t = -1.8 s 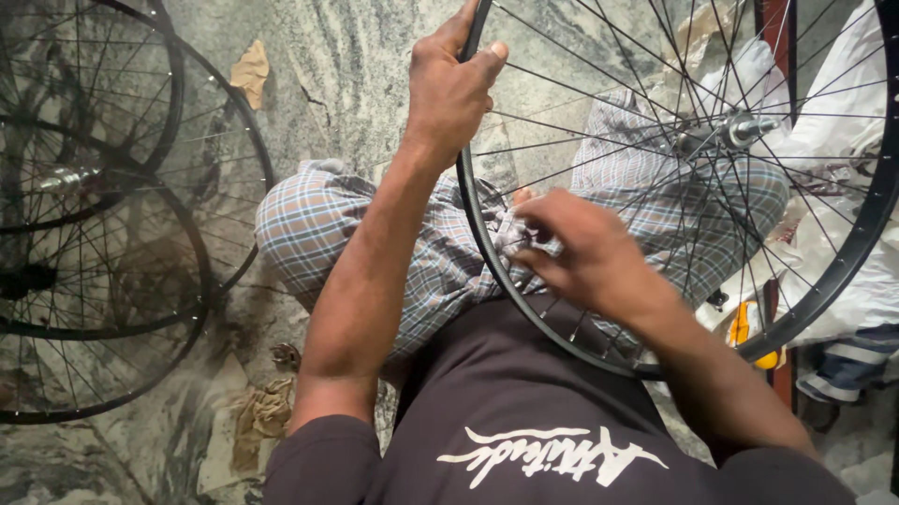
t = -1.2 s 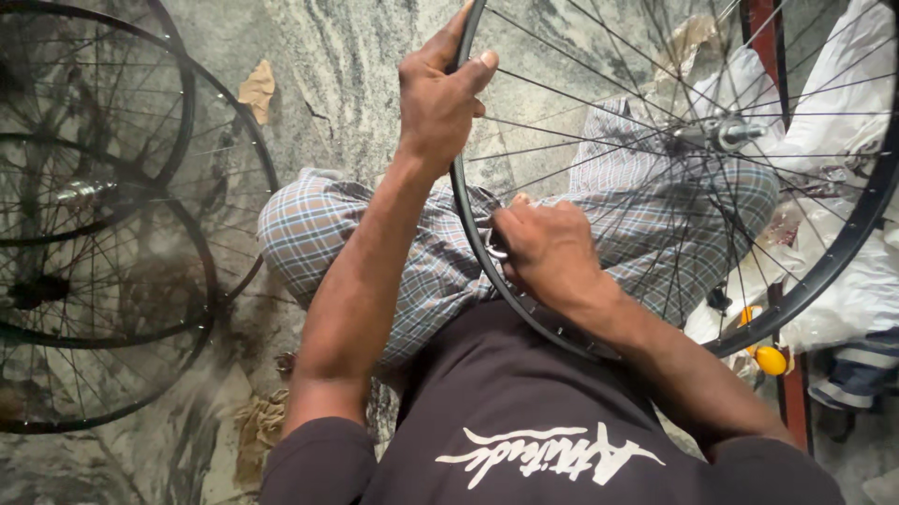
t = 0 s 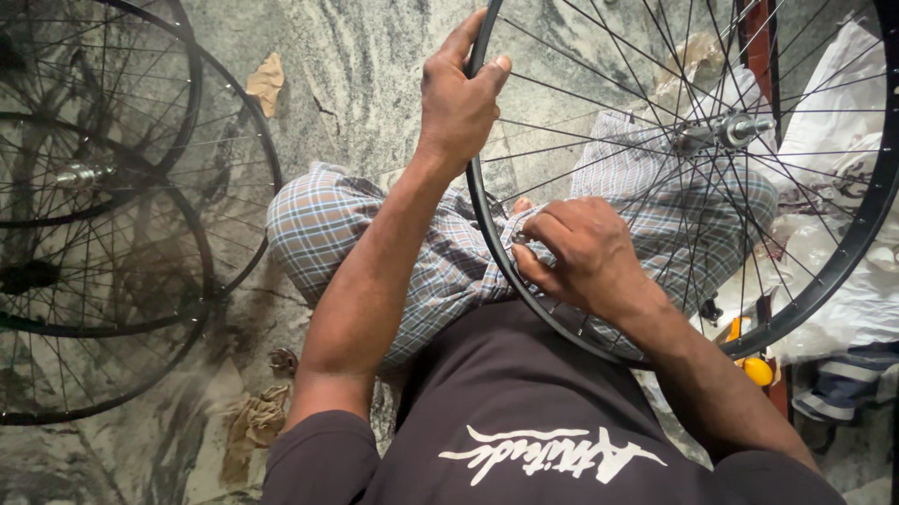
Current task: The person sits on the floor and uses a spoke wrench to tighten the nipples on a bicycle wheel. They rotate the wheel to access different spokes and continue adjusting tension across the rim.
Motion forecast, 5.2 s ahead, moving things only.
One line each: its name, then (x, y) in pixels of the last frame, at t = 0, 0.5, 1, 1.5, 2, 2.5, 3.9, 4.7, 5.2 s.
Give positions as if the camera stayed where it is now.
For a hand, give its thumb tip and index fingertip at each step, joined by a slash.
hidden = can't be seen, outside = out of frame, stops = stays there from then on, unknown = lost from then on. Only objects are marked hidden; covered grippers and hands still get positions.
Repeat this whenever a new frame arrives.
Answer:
black spoked bicycle wheel: (707, 136) (710, 137) (706, 137) (703, 147) (722, 151) (718, 136) (716, 136) (716, 134) (712, 131)
small metal spoke wrench: (521, 236) (535, 234) (520, 240) (527, 265) (510, 241) (503, 232) (515, 241) (519, 234) (514, 231)
left hand: (504, 60)/(486, 9) (505, 59)/(487, 3) (506, 64)/(491, 12) (507, 42)/outside (502, 73)/(488, 13) (500, 58)/outside stops
right hand: (521, 248)/(537, 235) (543, 248)/(540, 231) (528, 257)/(521, 222) (529, 290)/(527, 274) (515, 254)/(512, 245) (517, 236)/(511, 221) (519, 260)/(516, 238) (516, 253)/(506, 225) (529, 250)/(529, 234)

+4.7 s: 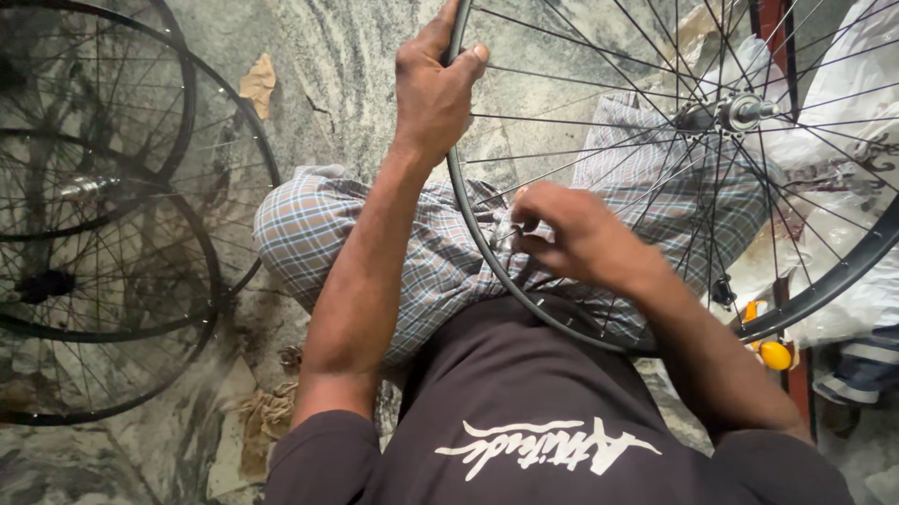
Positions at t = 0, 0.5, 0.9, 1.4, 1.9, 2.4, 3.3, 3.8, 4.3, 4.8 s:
small metal spoke wrench: (511, 230) (506, 227) (511, 228) (506, 234) (509, 234) (500, 228) (517, 225) (513, 229) (494, 208) (503, 236)
left hand: (482, 51)/outside (479, 49)/outside (481, 47)/outside (481, 46)/outside (479, 45)/outside (484, 46)/outside (492, 52)/(482, 1) (491, 53)/outside (495, 53)/outside (491, 36)/outside
right hand: (509, 249)/(498, 221) (522, 245)/(521, 229) (508, 245)/(515, 223) (501, 242)/(509, 226) (502, 238)/(511, 225) (512, 236)/(503, 221) (524, 236)/(509, 214) (520, 255)/(523, 240) (497, 216)/(501, 209) (510, 246)/(506, 228)

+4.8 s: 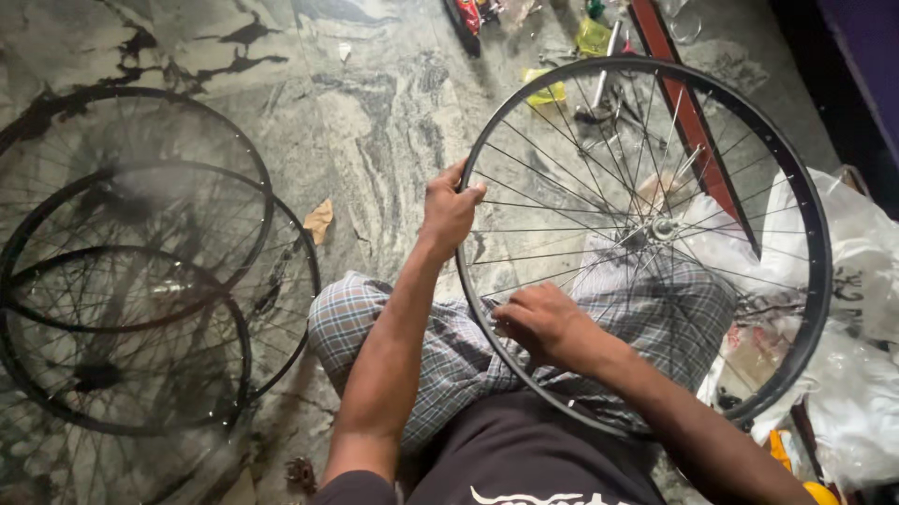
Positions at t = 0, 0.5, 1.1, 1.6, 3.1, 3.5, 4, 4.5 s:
small metal spoke wrench: (497, 323) (496, 313) (498, 317) (502, 319) (508, 304) (509, 319) (509, 305) (502, 311)
right hand: (503, 331)/(499, 316) (504, 328)/(495, 310) (514, 331)/(499, 310) (511, 334)/(506, 312) (512, 319)/(518, 305) (496, 322)/(506, 309) (512, 311)/(512, 299) (500, 323)/(508, 309)

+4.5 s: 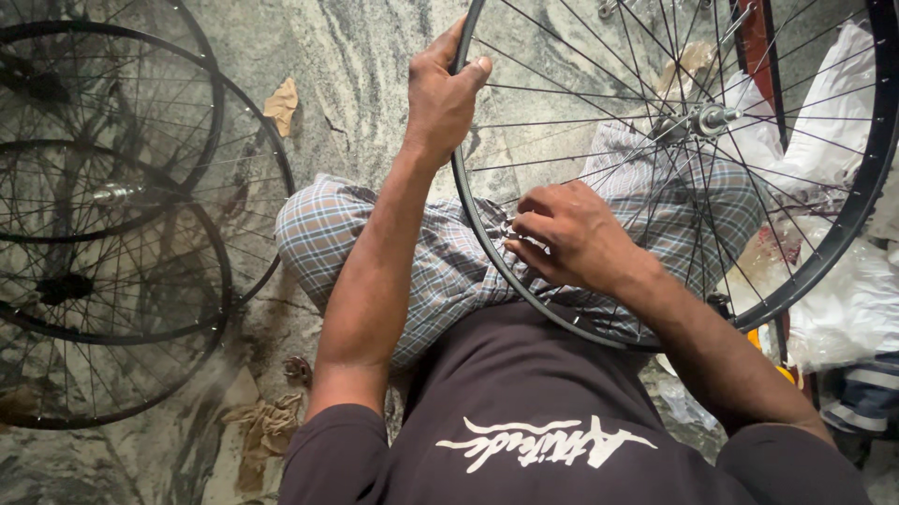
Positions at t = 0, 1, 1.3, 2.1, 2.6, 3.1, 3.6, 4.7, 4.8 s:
black spoked bicycle wheel: (688, 126) (689, 126) (691, 129) (687, 123) (693, 127) (692, 127) (705, 114) (701, 135) (691, 133)
small metal spoke wrench: (514, 236) (521, 222) (495, 207) (504, 228) (503, 231) (489, 231) (510, 228) (490, 240) (492, 239)
right hand: (511, 249)/(521, 233) (518, 227)/(526, 213) (502, 208)/(494, 196) (510, 249)/(513, 220) (509, 242)/(503, 212) (506, 239)/(499, 215) (516, 243)/(498, 211) (499, 254)/(490, 226) (500, 253)/(490, 216)

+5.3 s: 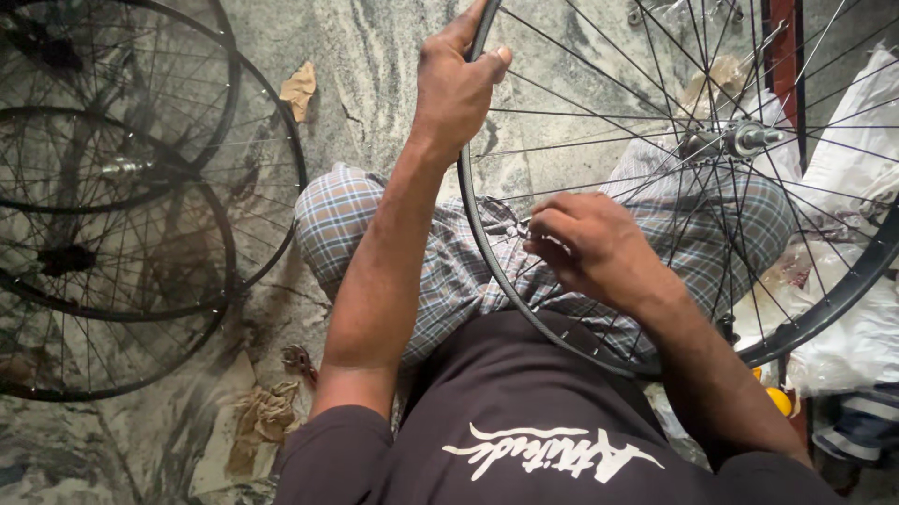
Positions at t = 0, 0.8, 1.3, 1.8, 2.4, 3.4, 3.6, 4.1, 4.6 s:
small metal spoke wrench: (523, 231) (516, 237) (520, 230) (517, 236) (515, 234) (539, 226) (513, 236) (503, 240) (509, 252)
right hand: (522, 250)/(531, 232) (504, 240)/(516, 228) (513, 238)/(519, 222) (512, 249)/(506, 231) (527, 263)/(524, 236) (549, 251)/(551, 239) (523, 247)/(510, 226) (520, 246)/(509, 221) (517, 267)/(507, 247)

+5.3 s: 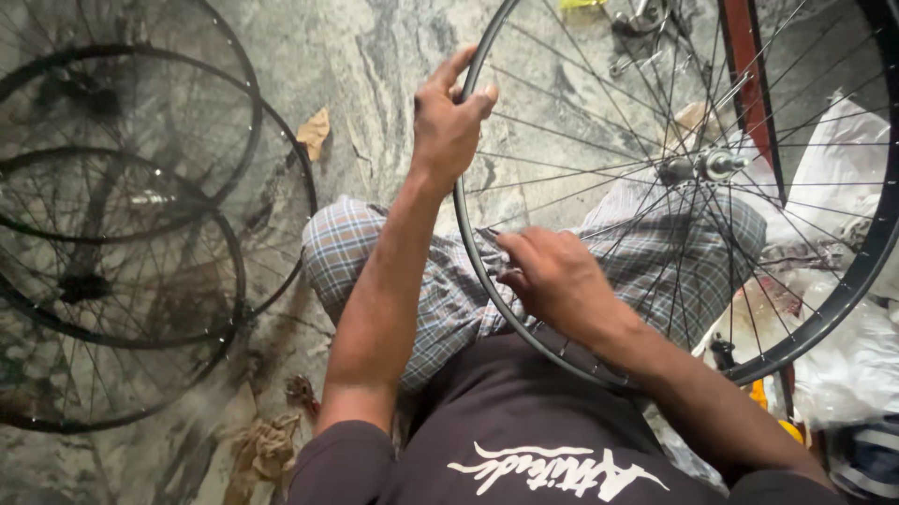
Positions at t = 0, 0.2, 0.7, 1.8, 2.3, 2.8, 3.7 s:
small metal spoke wrench: (506, 265) (500, 267) (523, 241) (509, 263) (499, 257) (495, 260) (484, 221)
right hand: (513, 269)/(498, 246) (512, 273)/(502, 246) (522, 265)/(538, 255) (499, 263)/(519, 257) (506, 269)/(500, 252) (505, 256)/(502, 243) (494, 229)/(495, 224)

